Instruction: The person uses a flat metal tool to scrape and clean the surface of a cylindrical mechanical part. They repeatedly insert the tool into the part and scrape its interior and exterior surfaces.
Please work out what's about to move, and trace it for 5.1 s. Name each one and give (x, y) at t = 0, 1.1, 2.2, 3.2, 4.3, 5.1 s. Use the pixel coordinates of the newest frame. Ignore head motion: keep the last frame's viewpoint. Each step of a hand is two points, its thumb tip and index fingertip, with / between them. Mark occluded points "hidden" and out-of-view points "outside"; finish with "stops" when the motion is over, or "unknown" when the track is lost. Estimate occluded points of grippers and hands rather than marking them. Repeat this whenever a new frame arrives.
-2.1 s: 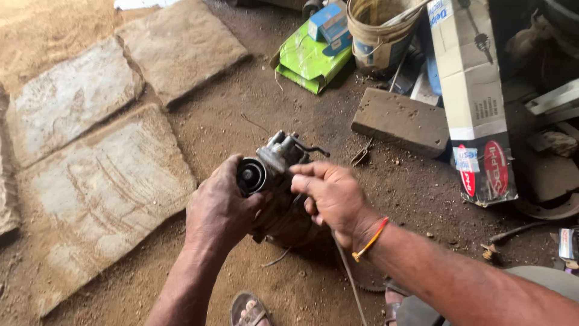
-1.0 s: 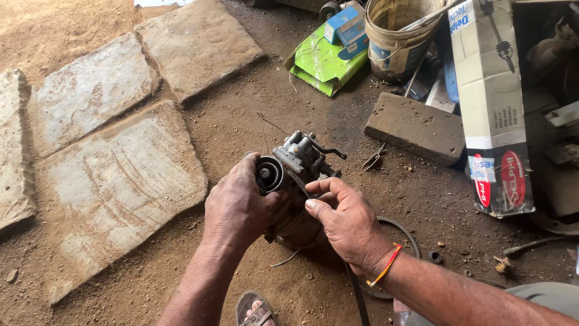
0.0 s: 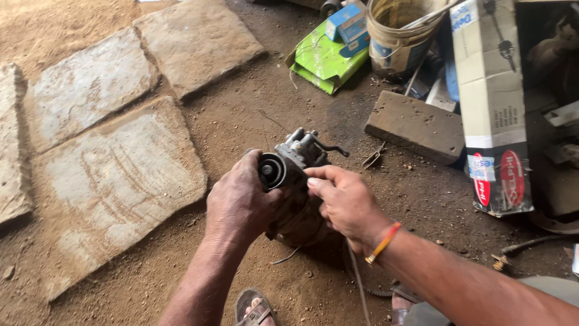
flat metal hacksaw blade: (353, 261) (410, 254) (434, 104) (347, 71) (305, 117) (411, 124)
left hand: (281, 193)/(262, 161) (283, 195)/(259, 153) (295, 171)/(282, 151) (288, 191)/(255, 152) (284, 188)/(254, 151) (288, 193)/(253, 150)
right hand: (310, 182)/(302, 175) (334, 174)/(323, 171) (324, 146)/(316, 141) (294, 139)/(291, 142) (268, 145)/(263, 145) (317, 143)/(309, 137)

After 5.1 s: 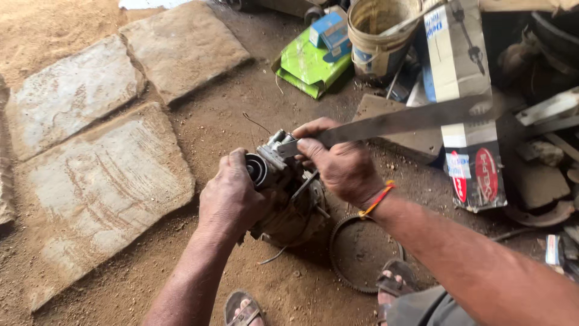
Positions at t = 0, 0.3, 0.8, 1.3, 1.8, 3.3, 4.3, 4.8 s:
flat metal hacksaw blade: (389, 124) (380, 181) (340, 238) (327, 238) (332, 245) (330, 245) (355, 185) (348, 171)
right hand: (302, 143)/(295, 137) (295, 175)/(289, 164) (295, 189)/(281, 173) (288, 179)/(274, 164) (289, 183)/(275, 167) (291, 179)/(278, 160) (305, 168)/(293, 160) (301, 165)/(291, 155)

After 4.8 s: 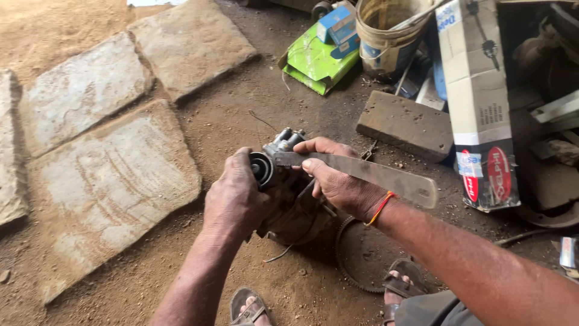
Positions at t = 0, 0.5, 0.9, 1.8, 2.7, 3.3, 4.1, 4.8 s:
flat metal hacksaw blade: (355, 168) (354, 163) (336, 194) (367, 206) (334, 208) (322, 234) (383, 200) (375, 206)
right hand: (306, 163)/(296, 153) (303, 160)/(293, 153) (303, 162)/(291, 155) (310, 164)/(296, 152) (297, 171)/(282, 157) (288, 176)/(273, 154) (315, 169)/(304, 157) (317, 166)/(307, 154)

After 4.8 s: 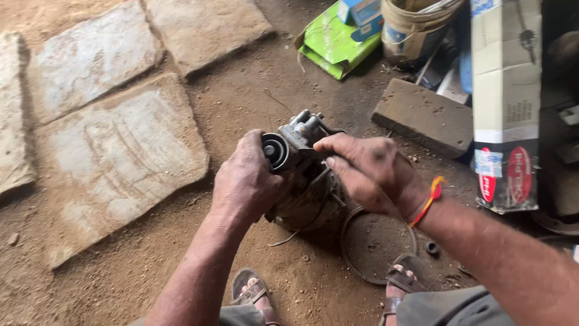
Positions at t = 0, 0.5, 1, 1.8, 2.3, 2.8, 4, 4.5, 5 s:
flat metal hacksaw blade: (389, 205) (379, 180) (339, 234) (364, 207) (362, 192) (358, 227) (332, 256) (317, 243) (319, 241)
left hand: (288, 173)/(262, 141) (291, 172)/(261, 142) (285, 171)/(262, 140) (288, 171)/(262, 143) (282, 171)/(261, 138) (282, 172)/(259, 135) (280, 178)/(258, 136) (278, 173)/(260, 139) (278, 180)/(259, 138)
right hand: (329, 158)/(319, 145) (327, 162)/(317, 153) (323, 163)/(313, 147) (322, 166)/(311, 148) (330, 154)/(317, 143) (321, 171)/(308, 150) (316, 187)/(300, 163) (315, 176)/(299, 152) (319, 165)/(304, 146)

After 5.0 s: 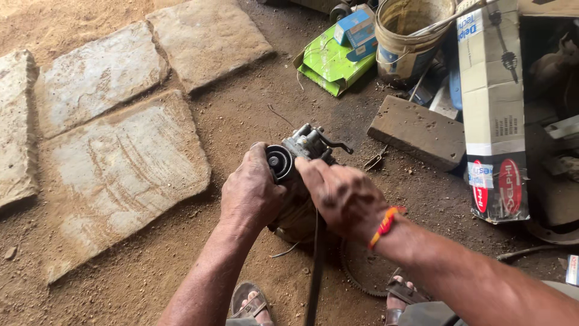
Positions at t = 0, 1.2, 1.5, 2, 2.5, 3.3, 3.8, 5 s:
flat metal hacksaw blade: (319, 246) (351, 241) (348, 243) (392, 198) (340, 240) (374, 202) (351, 233) (372, 217)
left hand: (280, 187)/(263, 146) (282, 180)/(261, 145) (288, 175)/(264, 146) (289, 178)/(261, 143) (291, 175)/(267, 147) (284, 181)/(265, 149) (283, 178)/(262, 150) (288, 181)/(262, 155)
right hand: (320, 173)/(305, 154) (324, 179)/(312, 158) (325, 182)/(313, 159) (333, 161)/(321, 146) (321, 179)/(310, 158) (324, 166)/(312, 156) (320, 175)/(306, 158) (317, 175)/(306, 160)

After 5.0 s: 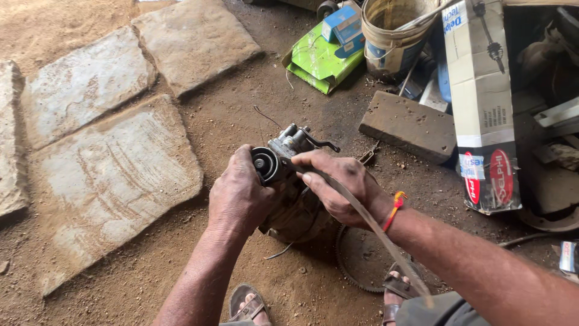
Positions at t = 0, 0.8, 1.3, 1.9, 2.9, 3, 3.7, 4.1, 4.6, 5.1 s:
flat metal hacksaw blade: (366, 216) (336, 196) (319, 245) (319, 212) (368, 85) (357, 111) (348, 100) (320, 100) (355, 125) (393, 153)
black cloth rag: hidden hidden hidden hidden (260, 188) (275, 181) (297, 176) (336, 159) (358, 180) (348, 173)
left hand: (281, 183)/(255, 157) (282, 180)/(252, 156) (275, 188)/(251, 149) (274, 185)/(252, 151) (247, 129)/(260, 123) (266, 126)/(282, 121) (244, 105)/(254, 124) (311, 139)/(300, 117) (377, 166)/(371, 145) (350, 158)/(349, 155)
right hand: (309, 176)/(298, 161) (289, 155)/(282, 145) (301, 178)/(292, 159) (293, 161)/(286, 144) (332, 134)/(315, 139) (321, 155)/(304, 149) (334, 142)/(330, 150) (360, 153)/(362, 155) (384, 157)/(362, 133) (353, 148)/(342, 135)

